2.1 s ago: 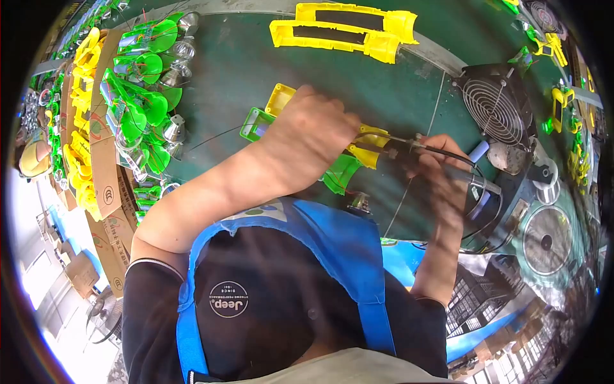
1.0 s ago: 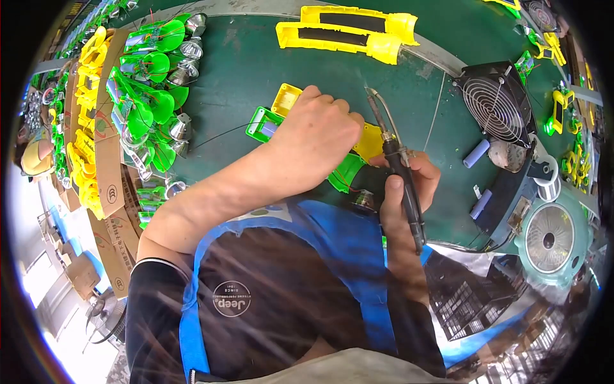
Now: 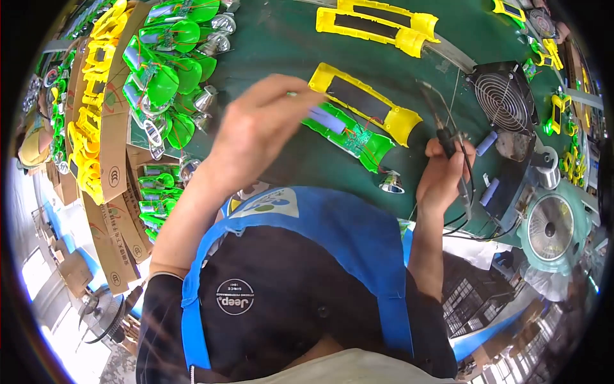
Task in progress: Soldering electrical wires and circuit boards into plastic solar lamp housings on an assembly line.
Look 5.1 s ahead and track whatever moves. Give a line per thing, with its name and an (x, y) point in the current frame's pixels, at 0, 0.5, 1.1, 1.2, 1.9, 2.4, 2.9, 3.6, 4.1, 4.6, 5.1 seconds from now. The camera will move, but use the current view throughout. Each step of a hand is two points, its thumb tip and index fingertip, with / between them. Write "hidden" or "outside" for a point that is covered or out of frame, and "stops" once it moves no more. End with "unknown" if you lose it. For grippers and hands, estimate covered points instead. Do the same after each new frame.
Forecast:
soldering iron: (448, 146) (428, 168) (424, 167) (422, 168) (424, 173) (431, 174) (478, 156) (444, 81) (441, 124) (438, 124) (412, 108)
yellow lamp housing with solar panel: (363, 102) (363, 102) (363, 102) (363, 102) (363, 102) (363, 102) (363, 102) (328, 93) outside outside outside
green lamp housing with battery and circuit board: (341, 130) (341, 130) (341, 130) (341, 130) (341, 130) (341, 130) (341, 130) (337, 119) outside (445, 9) (445, 9)
yellow lamp housing with solar panel: (369, 29) (369, 29) (369, 29) (369, 29) (369, 29) (369, 29) (369, 29) (384, 47) (412, 92) (394, 104) (368, 84)
left hand: (295, 102)/(305, 79) (336, 140)/(341, 139) (335, 142)/(337, 140) (334, 141)/(335, 140) (335, 142)/(337, 141) (337, 138)/(337, 139) (347, 129)/(355, 118) (292, 131)/(289, 91) outside outside (357, 1)/outside
right hand: (462, 155)/(457, 142) (430, 161)/(426, 156) (421, 162)/(421, 156) (419, 164)/(419, 157) (420, 168)/(421, 160) (441, 170)/(434, 161) (493, 181)/(489, 154) (430, 75)/(446, 68) (418, 122)/(440, 119) (417, 125)/(442, 122) (400, 104)/(414, 99)

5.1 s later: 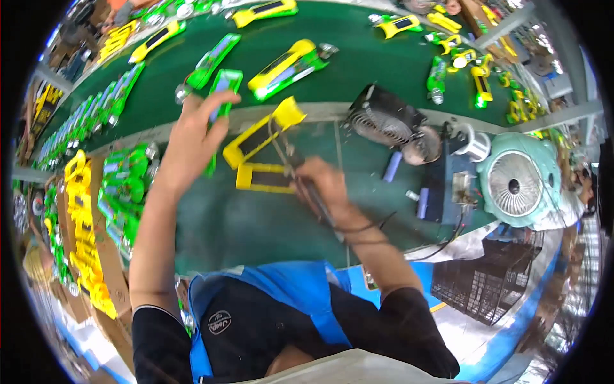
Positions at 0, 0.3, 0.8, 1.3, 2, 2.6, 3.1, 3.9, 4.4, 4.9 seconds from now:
soldering iron: (304, 182) (324, 176) (379, 242) (344, 233) (348, 233) (353, 218) (336, 172) (332, 190) stops
yellow lamp housing with solar panel: (269, 179) (273, 171) (272, 172) (272, 172) (272, 172) (272, 172) (274, 172) (287, 188) (293, 187) (293, 189)
green lamp housing with battery and circuit board: (221, 110) (261, 216) (243, 229) stops
left hand: (225, 124)/(232, 98) (257, 240)/(238, 200) (274, 209)/(277, 202) (269, 223)/(268, 220) (268, 224)/(267, 219) (268, 223)/(268, 218) (282, 186)/(278, 178) (253, 185)/(250, 186) (254, 180)/(253, 182) (254, 179)/(254, 181)
right hand: (295, 184)/(299, 176) (302, 172)/(311, 159) (381, 254)/(384, 236) (342, 230)/(348, 226) (342, 234)/(349, 225) (348, 227)/(359, 212) (321, 175)/(336, 159) (325, 184)/(326, 181) stops

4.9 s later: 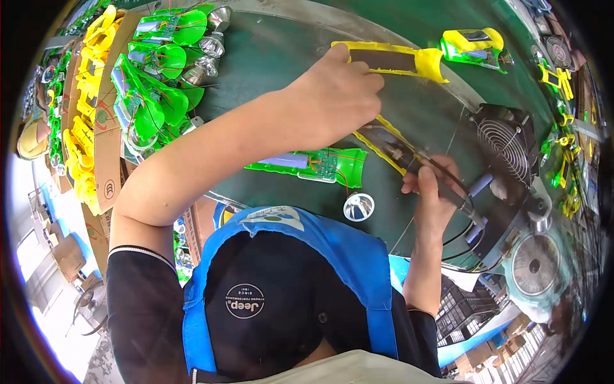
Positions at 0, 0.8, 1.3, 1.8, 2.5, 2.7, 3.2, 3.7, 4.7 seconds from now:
soldering iron: (429, 175) (435, 181) (456, 166) (440, 182) (455, 198) (455, 194) (453, 189) (463, 201) (452, 192)
yellow lamp housing with solar panel: (384, 144) (386, 142) (391, 141) (378, 155) (380, 145) stops
green lamp housing with battery and circuit board: (307, 163) (307, 163) (322, 168) (350, 168) stops
left hand: (350, 110)/(347, 111) (350, 110)/(347, 109) (353, 185)/(362, 179) (377, 166)/(387, 155) (384, 152)/(388, 152) (382, 152)/(386, 150) (378, 153)/(384, 149) (375, 152)/(382, 148) (374, 151)/(379, 147)
right hand: (421, 166)/(423, 162) (444, 188)/(443, 172) (458, 168)/(464, 158) (453, 199)/(447, 177) (463, 194)/(455, 186) (459, 187)/(450, 178) (449, 182)/(445, 175) (476, 205)/(470, 190) (447, 184)/(447, 180)

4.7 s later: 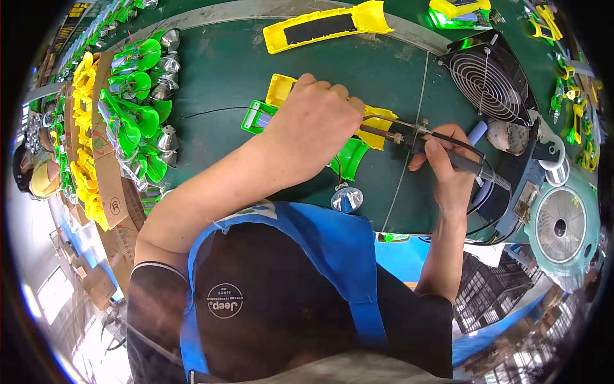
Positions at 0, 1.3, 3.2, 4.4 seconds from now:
soldering iron: (436, 149) (428, 145) (407, 172) (432, 144)
left hand: (334, 120)/(338, 115) (334, 119)/(337, 114) (303, 148)/(303, 149) (305, 150)/(304, 150)
right hand: (427, 140)/(428, 137) (424, 158)/(438, 141) (406, 165)/(404, 154) (438, 150)/(438, 130)

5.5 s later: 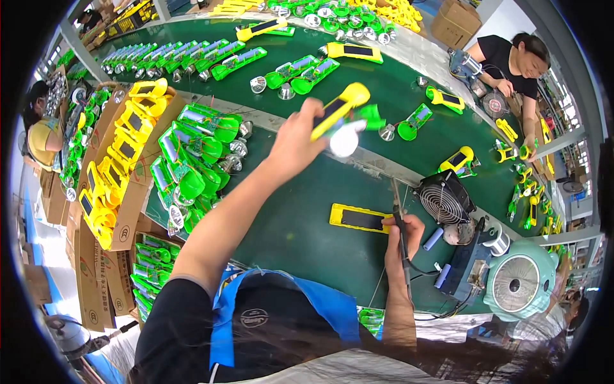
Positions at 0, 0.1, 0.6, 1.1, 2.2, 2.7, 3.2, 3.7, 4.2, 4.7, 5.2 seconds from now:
soldering iron: (400, 228) (391, 227) (386, 226) (391, 220) (396, 274) (386, 271) (384, 271) (403, 271) (403, 258) (404, 225) (384, 246)
yellow lamp housing with solar panel: (336, 110) (346, 90) (353, 95) (353, 95) hidden hidden hidden hidden hidden hidden hidden
yellow lamp housing with solar panel: (363, 220) (355, 218) (353, 219) (354, 212) (344, 206) (344, 206) (344, 206) (344, 206) (344, 206) (344, 206) (349, 235)
green lamp housing with battery and circuit board: (350, 120) (357, 101) (361, 107) (361, 107) hidden hidden hidden hidden hidden hidden hidden
green lamp housing with battery and circuit board: (315, 75) (315, 75) (322, 73) (286, 220) (318, 242) stops
left hand: (323, 140)/(315, 116) (338, 116)/(332, 94) (316, 85)/(312, 70) (294, 228)/(307, 199) (336, 236)/(338, 229) (330, 235)/(334, 233) (329, 238)/(334, 234) (330, 236)/(335, 233) (323, 238)/(330, 233) (361, 246)/(364, 245) (325, 222)/(325, 223)
right hand: (390, 224)/(402, 215) (382, 225)/(394, 216) (377, 224)/(388, 216) (386, 218)/(393, 208) (411, 279)/(406, 274) (386, 268)/(389, 266) (381, 271)/(387, 268) (405, 270)/(407, 263) (407, 262)/(414, 253) (397, 228)/(407, 217) (379, 248)/(389, 239)

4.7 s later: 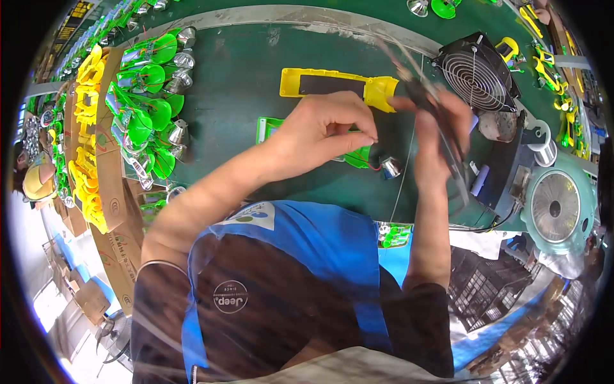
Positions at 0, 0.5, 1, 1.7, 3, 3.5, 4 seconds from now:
soldering iron: (429, 110) (403, 142) (410, 141) (407, 143) (438, 123) (408, 126) (423, 152)
yellow lamp housing with solar panel: (337, 88) (352, 128) (353, 131) (349, 130) (325, 124) stops
left hand: (367, 144)/(372, 141) (310, 115)/(310, 115) (311, 120)/(310, 118) (313, 120)/(308, 119) (326, 148)/(326, 144) (332, 141)/(338, 135) (327, 134)/(329, 131)
right hand: (418, 114)/(432, 98) (396, 145)/(409, 132) (402, 130)/(402, 129) (399, 137)/(400, 131) (441, 128)/(443, 116) (422, 137)/(418, 120) (415, 143)/(412, 136)

